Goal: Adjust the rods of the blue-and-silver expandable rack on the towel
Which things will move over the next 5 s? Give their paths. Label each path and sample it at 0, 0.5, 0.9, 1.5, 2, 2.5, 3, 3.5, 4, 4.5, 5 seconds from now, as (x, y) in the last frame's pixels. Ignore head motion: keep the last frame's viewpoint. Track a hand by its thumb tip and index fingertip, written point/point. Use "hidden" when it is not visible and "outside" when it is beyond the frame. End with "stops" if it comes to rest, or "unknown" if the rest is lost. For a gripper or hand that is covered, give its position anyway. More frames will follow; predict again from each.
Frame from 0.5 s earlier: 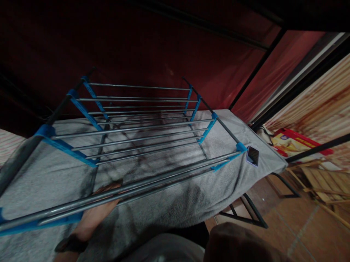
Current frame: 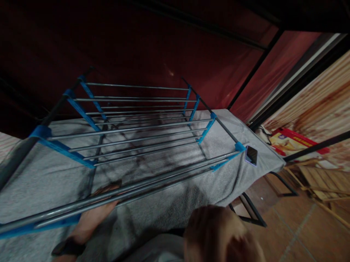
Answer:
silver metal rod: (168, 183) (168, 184) (168, 183) (170, 182) (170, 182) (171, 183) (168, 185) (165, 187) stops
left hand: (114, 202)/(121, 197) (115, 198)/(122, 191) (118, 195)/(116, 193) (98, 208)/(120, 198) (99, 208)/(120, 199) (101, 209)/(120, 200) (120, 199)/(125, 192) (118, 199)/(121, 197) (113, 202)/(120, 200) (117, 205)/(122, 203) (118, 205)/(122, 205)

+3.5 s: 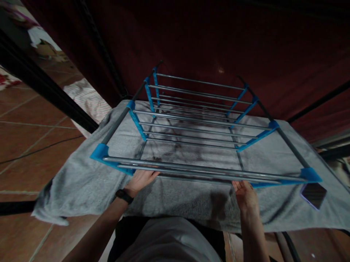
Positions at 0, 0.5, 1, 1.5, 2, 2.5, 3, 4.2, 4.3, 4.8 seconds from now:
left hand: (157, 170)/(158, 169) (153, 171)/(157, 171) (156, 174)/(158, 175) (157, 174)/(159, 176) (158, 175)/(161, 175) (158, 176)/(162, 176) (158, 176)/(159, 177) stops

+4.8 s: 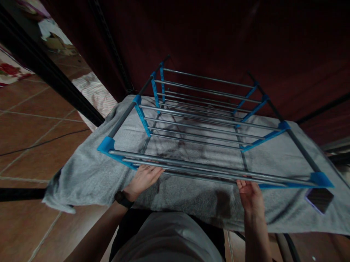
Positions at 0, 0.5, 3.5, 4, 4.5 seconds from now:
silver metal rod: (197, 177) (203, 176) (212, 178) (209, 176) (205, 177)
left hand: (159, 171)/(161, 172) (151, 170)/(160, 171) unknown
right hand: (249, 178)/(249, 180) (249, 177)/(249, 180) (260, 178)/(256, 180) (259, 181)/(257, 182) (262, 183)/(262, 183)

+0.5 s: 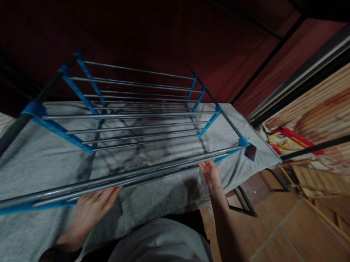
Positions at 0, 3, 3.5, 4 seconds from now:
silver metal rod: (170, 174) (180, 172) (177, 171) (172, 175)
right hand: (207, 159)/(208, 161) (215, 156)/(213, 159) (215, 159)/(214, 160) (217, 160)/(217, 159)

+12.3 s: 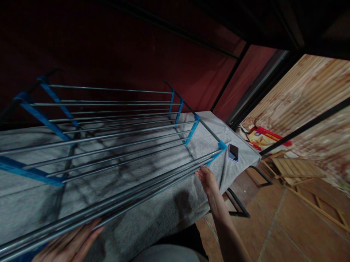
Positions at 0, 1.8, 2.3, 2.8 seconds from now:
silver metal rod: (170, 188) (147, 203) stops

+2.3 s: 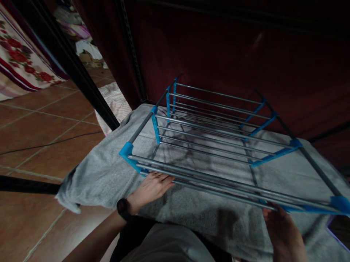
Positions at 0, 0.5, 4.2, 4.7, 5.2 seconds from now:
silver metal rod: (203, 190) (203, 190) (220, 192) (218, 191) (207, 188)

